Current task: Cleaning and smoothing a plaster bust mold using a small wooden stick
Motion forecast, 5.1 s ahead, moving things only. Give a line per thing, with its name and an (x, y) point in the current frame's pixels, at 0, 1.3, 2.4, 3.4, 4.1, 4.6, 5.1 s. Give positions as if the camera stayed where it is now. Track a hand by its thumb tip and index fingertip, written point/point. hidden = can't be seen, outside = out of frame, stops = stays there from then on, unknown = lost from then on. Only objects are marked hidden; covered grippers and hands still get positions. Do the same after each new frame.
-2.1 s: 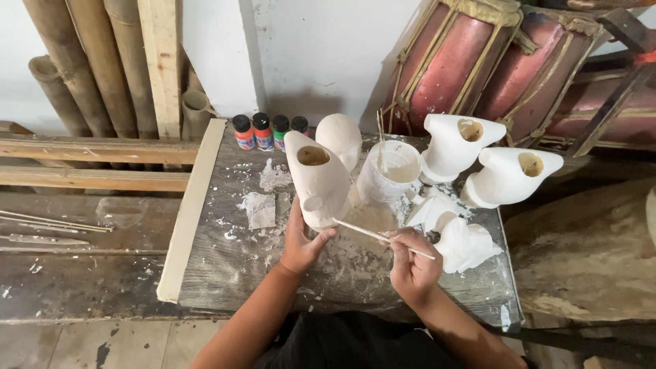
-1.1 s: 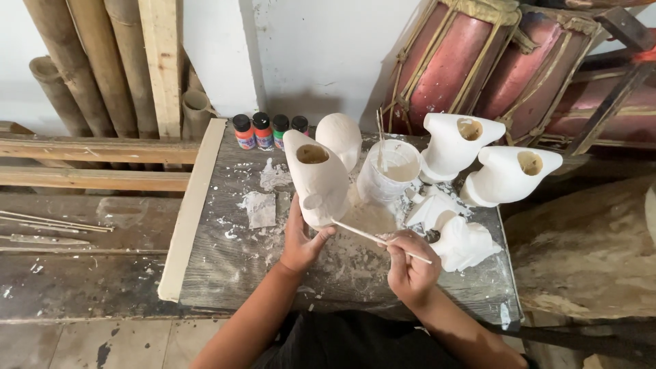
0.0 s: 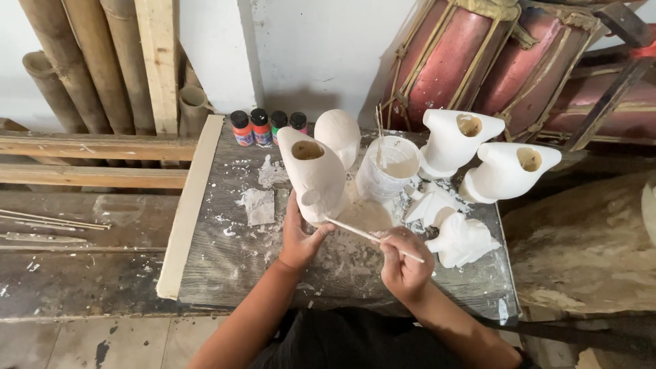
thin plaster-coated wooden stick: (374, 240) (376, 235) (396, 221) (393, 225) (365, 230) (363, 221) (358, 215)
left hand: (338, 226)/(300, 181) (341, 226)/(301, 182) (344, 229)/(314, 181) (336, 228)/(306, 187) stops
right hand: (383, 242)/(381, 243) (383, 240)/(380, 240) (402, 222)/(397, 226) (399, 223)/(394, 227) (360, 231)/(351, 226) (371, 238)/(355, 236) (367, 231)/(356, 238)

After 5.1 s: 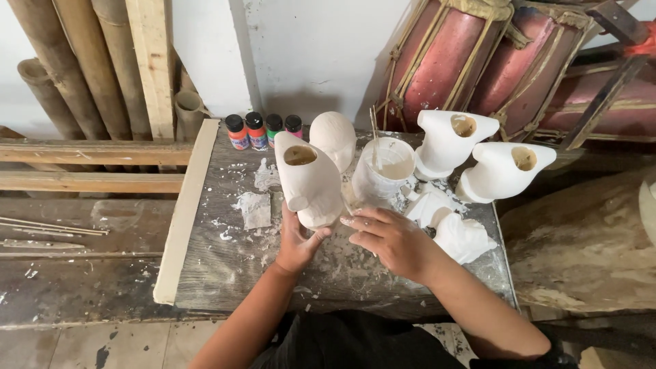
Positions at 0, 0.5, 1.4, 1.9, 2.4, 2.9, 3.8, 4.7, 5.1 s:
white plaster torso bust: (311, 180) (313, 179) (317, 173) (322, 175) (334, 174) (323, 169) (289, 171) (298, 167) (300, 169)
thin plaster-coated wooden stick: (354, 217) (376, 200) (353, 235) (347, 242) (422, 159) (392, 163) (413, 167) (360, 240) (364, 238)
left hand: (331, 230)/(300, 191) (330, 230)/(303, 189) (308, 215)/(307, 194) (324, 222)/(314, 189) (319, 216)/(315, 186) (304, 211)/(321, 192) (323, 212)/(290, 178) (327, 217)/(301, 183) (325, 217)/(304, 184)
right hand: (362, 233)/(352, 240) (397, 215)/(381, 222) (356, 237)/(339, 229) (348, 240)/(333, 235) (429, 155)/(437, 154) (384, 168)/(386, 171) (421, 158)/(418, 166) (358, 245)/(354, 239) (364, 241)/(360, 236)

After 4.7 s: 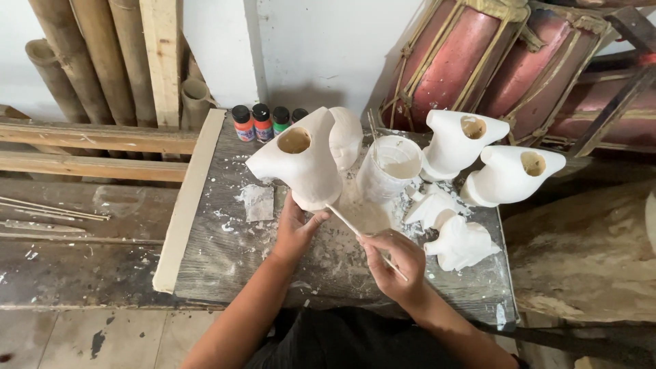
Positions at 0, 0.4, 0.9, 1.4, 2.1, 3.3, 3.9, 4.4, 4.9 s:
white plaster torso bust: (304, 164) (307, 166) (309, 168) (311, 169) (312, 170) (324, 175) (323, 176) (320, 176) (314, 173)
thin plaster-coated wooden stick: (366, 241) (369, 240) (359, 248) (374, 238) (345, 243) (377, 244) (357, 248) (351, 243) (368, 244)
left hand: (331, 216)/(307, 180) (330, 216)/(310, 181) (330, 217)/(312, 181) (330, 218)/(310, 182) (332, 216)/(310, 185) (338, 222)/(313, 189) (338, 219)/(311, 190) (334, 220)/(308, 193) (333, 218)/(309, 186)
right hand: (363, 246)/(359, 240) (369, 243)/(365, 237) (358, 253)/(354, 247) (373, 239)/(369, 234) (347, 248)/(340, 242) (376, 244)/(369, 243) (353, 251)/(348, 250) (348, 245)/(344, 245) (370, 247)/(365, 245)

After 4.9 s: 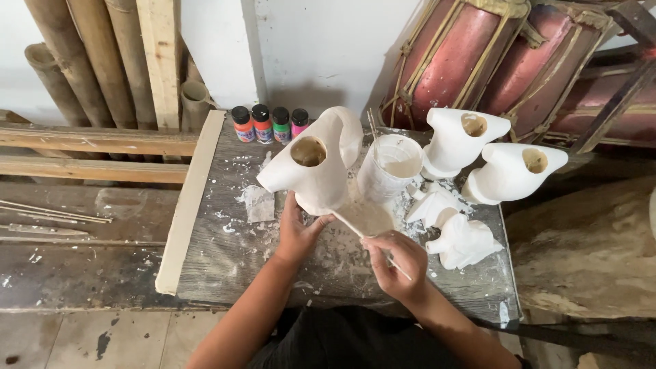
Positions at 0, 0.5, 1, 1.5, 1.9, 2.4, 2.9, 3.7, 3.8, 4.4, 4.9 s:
white plaster torso bust: (314, 172) (316, 173) (316, 173) (320, 175) (318, 175) (316, 174) (326, 170) (324, 172) (326, 172) (328, 172) (332, 166)
thin plaster-coated wooden stick: (369, 243) (386, 233) (390, 229) (388, 232) (386, 222) (389, 234) (421, 159) (410, 159) (410, 161) (409, 163) (422, 172)
left hand: (334, 218)/(309, 185) (336, 220)/(310, 184) (337, 222)/(312, 183) (337, 224)/(313, 187) (337, 222)/(314, 186) (336, 220)/(312, 183) (340, 219)/(320, 180) (339, 221)/(320, 183) (339, 221)/(320, 182) (339, 221)/(321, 181) (314, 210)/(318, 184)
right hand: (370, 246)/(365, 244) (384, 232)/(377, 231) (384, 227)/(377, 226) (381, 228)/(376, 227) (380, 220)/(376, 218) (383, 236)/(378, 234) (413, 159)/(410, 169) (402, 161)/(406, 162) (400, 162)/(405, 164) (397, 166)/(402, 173) (419, 164)/(416, 169)

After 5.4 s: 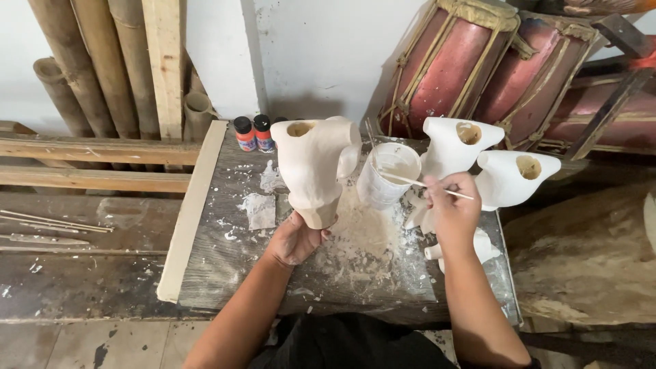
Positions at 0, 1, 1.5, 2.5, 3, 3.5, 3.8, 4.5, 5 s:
white plaster torso bust: (312, 169) (319, 173) (315, 173) (320, 176) (320, 176) (324, 176) stops
thin plaster-coated wooden stick: (425, 186) (392, 219) (384, 230) (393, 224) (396, 216) (392, 220) (388, 226) (383, 240) (393, 241)
left hand: (297, 210)/(320, 191) (306, 216)/(318, 196) (307, 220)/(316, 198) (310, 223)/(317, 198) (309, 222)/(319, 200) (310, 222)/(320, 203) (311, 223)/(322, 203) stops
right hand: (429, 179)/(438, 187) (400, 218)/(388, 220) (393, 234)/(379, 232) (404, 228)/(389, 227) (406, 220)/(392, 221) (405, 228)/(390, 225) (394, 232)/(381, 228) (393, 245)/(381, 242) (396, 242)/(386, 242)

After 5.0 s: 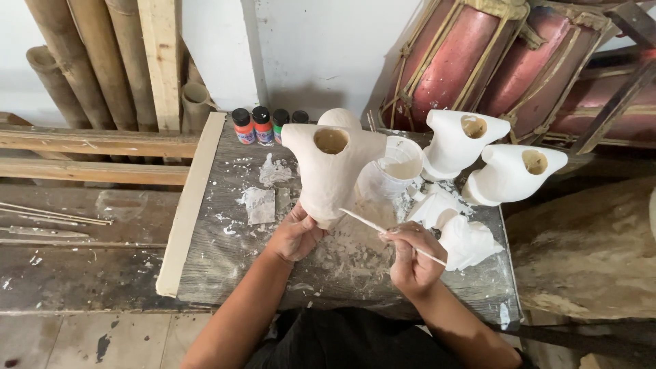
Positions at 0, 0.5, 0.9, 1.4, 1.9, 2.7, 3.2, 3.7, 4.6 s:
white plaster torso bust: (327, 172) (324, 172) (323, 171) (317, 170) (319, 173) (319, 174) (318, 173) (327, 178) (312, 170)
thin plaster-coated wooden stick: (393, 237) (394, 238) (385, 243) (396, 241) (397, 236) (401, 228) (384, 248) (377, 249) (362, 245)
right hand: (395, 238)/(385, 238) (398, 242)/(388, 239) (393, 246)/(385, 240) (405, 244)/(396, 238) (400, 238)/(389, 238) (409, 232)/(398, 225) (390, 254)/(382, 248) (382, 250)/(373, 248) (366, 251)/(356, 247)

